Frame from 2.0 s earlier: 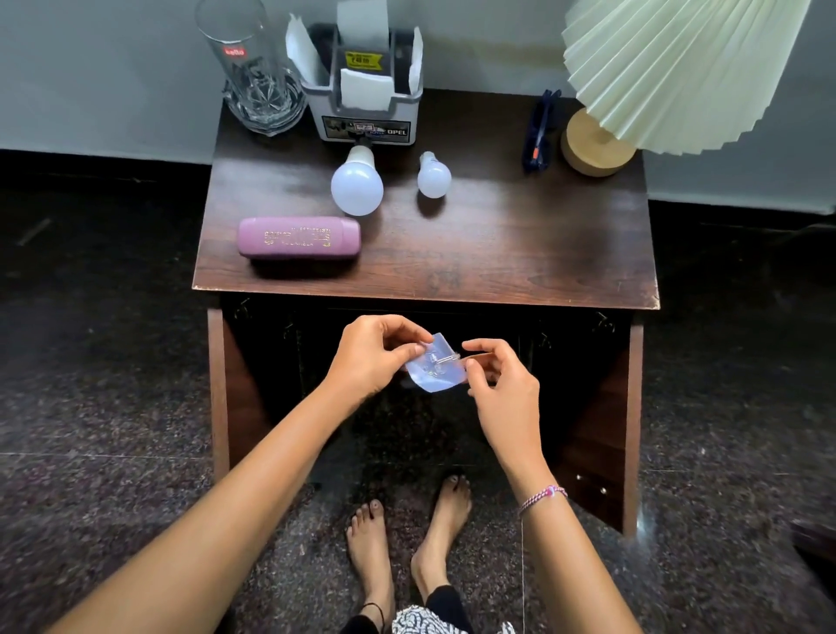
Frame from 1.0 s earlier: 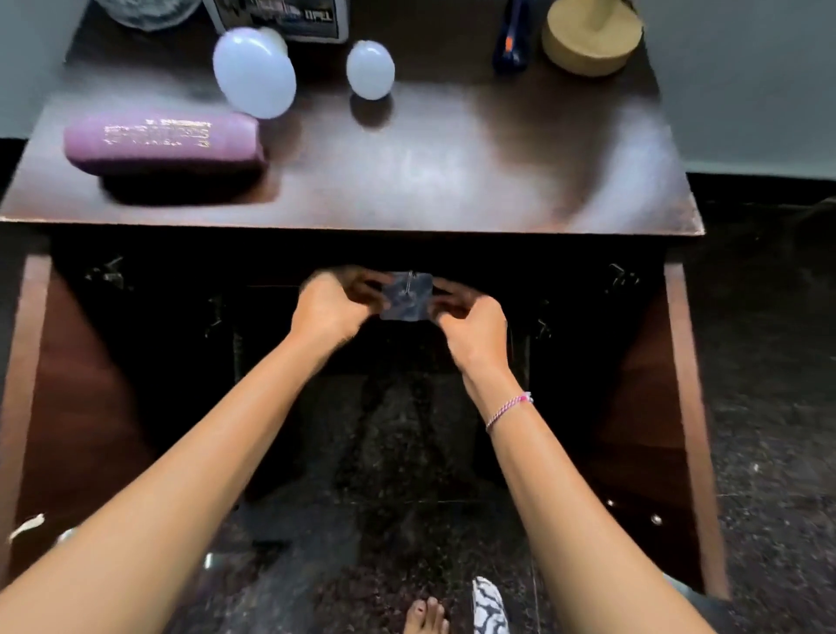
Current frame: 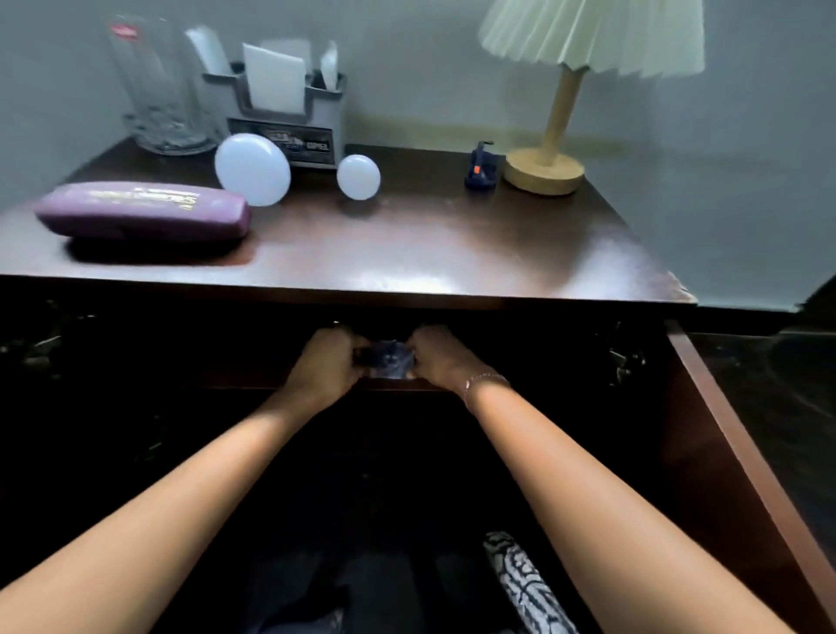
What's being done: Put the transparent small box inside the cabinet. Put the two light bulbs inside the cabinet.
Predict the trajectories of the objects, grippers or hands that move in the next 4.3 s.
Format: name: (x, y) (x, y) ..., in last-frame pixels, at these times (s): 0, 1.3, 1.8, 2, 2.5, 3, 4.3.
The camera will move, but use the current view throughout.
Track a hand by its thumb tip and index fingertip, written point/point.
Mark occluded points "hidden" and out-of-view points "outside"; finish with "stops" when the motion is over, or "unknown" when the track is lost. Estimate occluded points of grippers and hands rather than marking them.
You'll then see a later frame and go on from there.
left hand: (370, 368)/(377, 345) (370, 367)/(369, 366) (365, 366)/(368, 363) (358, 364)/(361, 363) (351, 347)/(354, 354) (346, 198)/(349, 210) (370, 193)/(341, 174)
right hand: (408, 369)/(410, 358) (416, 359)/(413, 353) (414, 356)/(414, 341) (428, 364)/(421, 357) (417, 346)/(401, 325) (392, 205)/(384, 184) (418, 199)/(404, 170)

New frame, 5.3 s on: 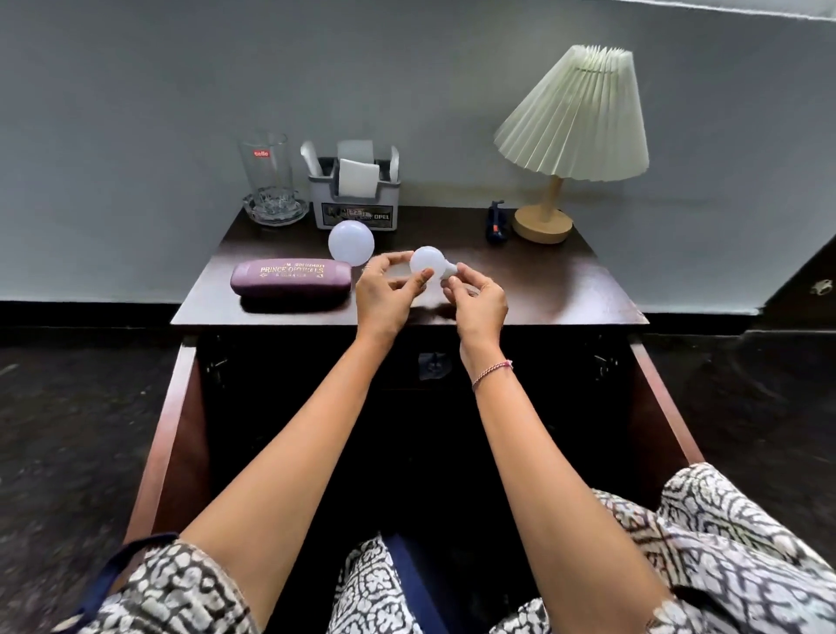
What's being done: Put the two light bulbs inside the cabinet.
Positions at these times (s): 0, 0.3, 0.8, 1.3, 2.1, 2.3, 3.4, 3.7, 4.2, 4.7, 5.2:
small white light bulb: (430, 264) (427, 304) (398, 365) (391, 357) (419, 354) stops
large white light bulb: (350, 243) (350, 243) (350, 243) (350, 243) (350, 243) (350, 243) (350, 243) (357, 244) (380, 229) (395, 264) (386, 320)
left hand: (430, 272)/(412, 260) (422, 312)/(408, 297) (392, 375)/(383, 360) (387, 366)/(379, 358) (386, 367)/(387, 355) (383, 360)/(388, 352) (316, 223)/(313, 216) (327, 239)/(332, 239) (351, 216)/(356, 220) (399, 236)/(385, 263) (404, 311)/(373, 293)
right hand: (449, 286)/(455, 271) (459, 315)/(457, 308) (433, 379)/(429, 370) (414, 377)/(409, 359) (445, 378)/(439, 351) (451, 375)/(439, 352) (401, 242)/(391, 234) (380, 262)/(360, 248) (406, 240)/(390, 225) (408, 270)/(434, 247) (397, 328)/(411, 302)

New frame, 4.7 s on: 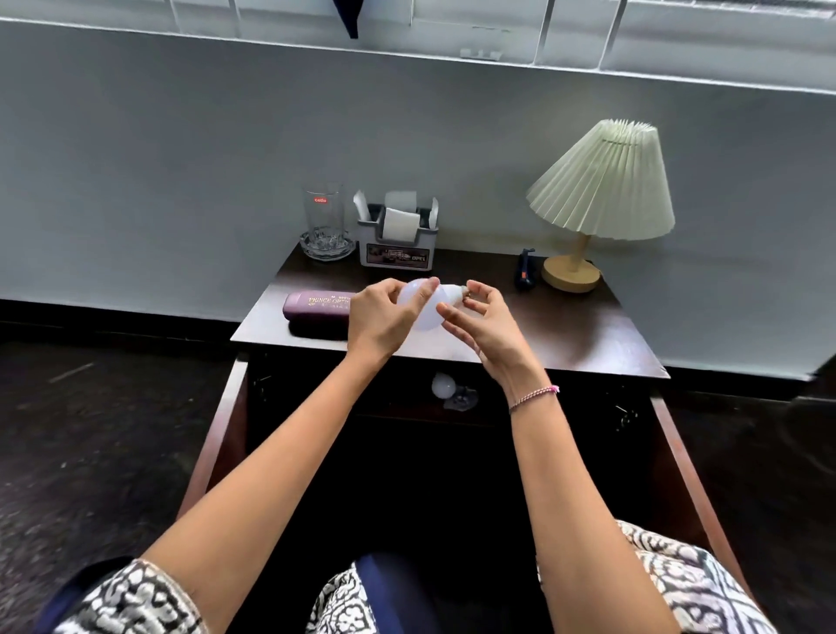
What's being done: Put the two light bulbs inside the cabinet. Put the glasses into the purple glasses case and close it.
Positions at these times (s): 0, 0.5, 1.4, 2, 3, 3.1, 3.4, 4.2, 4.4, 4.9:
large white light bulb: (426, 302) (414, 351) (391, 392) (384, 391) (409, 383) stops
purple glasses case: (324, 307) (324, 307) (324, 307) (324, 307) (324, 307) (324, 307) (324, 307) (342, 304) (340, 306) (447, 305)
left hand: (432, 277)/(417, 300) (430, 344)/(405, 326) (378, 378)/(361, 376) (368, 392)/(360, 381) (398, 398)/(398, 395) (397, 396)/(398, 394) (386, 385)/(381, 385) (316, 304)/(308, 283) (308, 306)/(298, 292) (415, 317)/(415, 292)
right hand: (437, 308)/(463, 288) (423, 359)/(439, 337) (439, 392)/(446, 384) (415, 411)/(415, 405) (413, 419)/(425, 382) (413, 425)/(423, 385) (418, 421)/(411, 397) (368, 316)/(362, 290) (365, 330)/(367, 288) (475, 329)/(478, 293)

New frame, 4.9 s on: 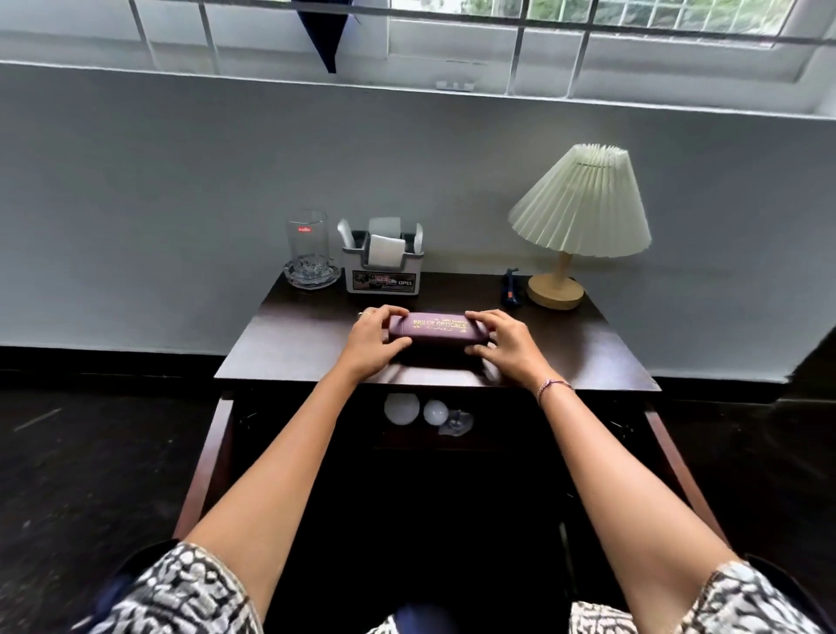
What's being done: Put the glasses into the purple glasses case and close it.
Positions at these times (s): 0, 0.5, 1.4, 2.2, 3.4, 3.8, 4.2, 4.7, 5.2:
left hand: (406, 342)/(405, 317) (412, 349)/(406, 327) (410, 347)/(405, 325) (414, 355)/(401, 315) (411, 344)/(409, 321) (417, 345)/(414, 318) (431, 338)/(424, 311) (434, 347)/(426, 308) (424, 346)/(411, 305)
right hand: (467, 352)/(467, 315) (454, 356)/(475, 326) (441, 357)/(490, 354) (442, 349)/(469, 326) (439, 338)/(460, 328) (443, 343)/(472, 340) (455, 337)/(470, 321) (465, 324)/(480, 324) (477, 322)/(487, 305)

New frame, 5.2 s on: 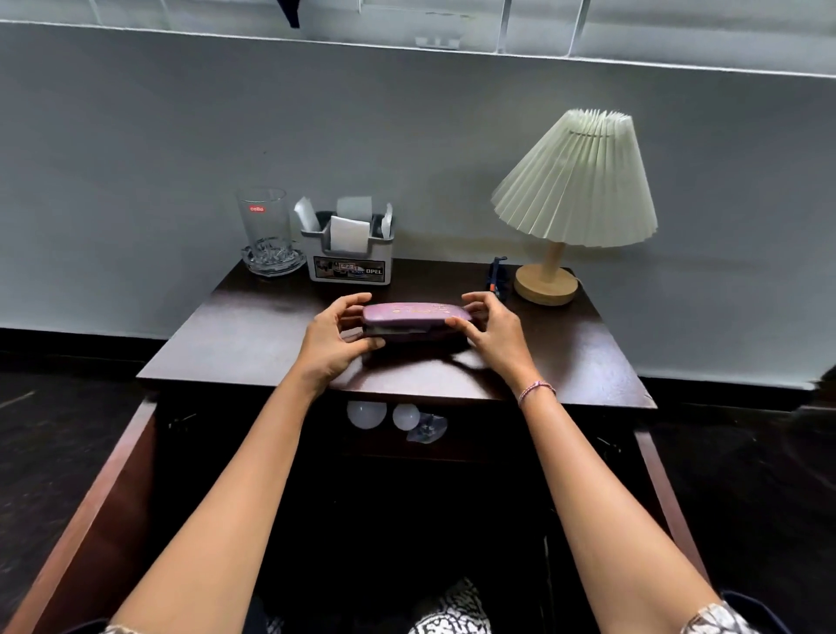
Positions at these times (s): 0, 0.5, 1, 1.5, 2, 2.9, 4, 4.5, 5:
blue-framed glasses: (498, 278) (498, 278) (498, 278) (498, 278) (491, 278) (478, 276) (434, 260) (424, 298) (423, 332)
left hand: (383, 346)/(372, 298) (381, 349)/(368, 306) (389, 357)/(371, 315) (390, 354)/(378, 316) (388, 351)/(376, 317) (387, 351)/(376, 318) (389, 355)/(374, 315) (387, 353)/(365, 309) (388, 353)/(365, 310)
right hand: (445, 320)/(461, 300) (460, 324)/(465, 300) (486, 293)/(481, 311) (502, 291)/(498, 293) (494, 262)/(489, 261) (487, 283)/(493, 280) (444, 260)/(452, 254) (429, 289)/(434, 283) (427, 322)/(431, 315)

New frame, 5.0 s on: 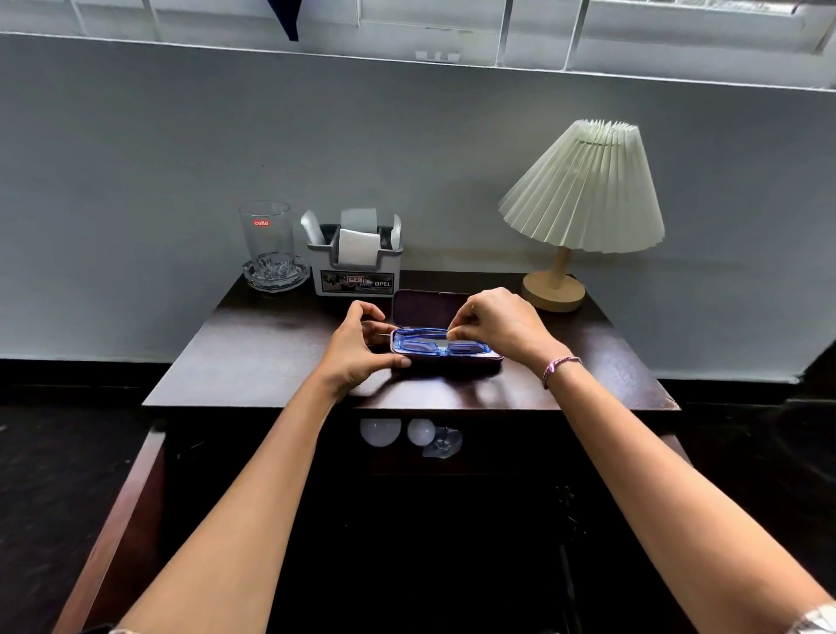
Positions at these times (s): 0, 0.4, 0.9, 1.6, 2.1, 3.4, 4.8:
left hand: (406, 367)/(381, 324) (406, 364)/(381, 322) (403, 364)/(381, 319) (403, 351)/(372, 316) (397, 344)/(369, 315) (410, 349)/(404, 281) (415, 333)/(427, 300)
right hand: (446, 333)/(448, 326) (445, 339)/(448, 330) (505, 307)/(498, 312) (498, 313)/(491, 313) (489, 321)/(481, 314) (471, 341)/(461, 304) (474, 337)/(460, 305)

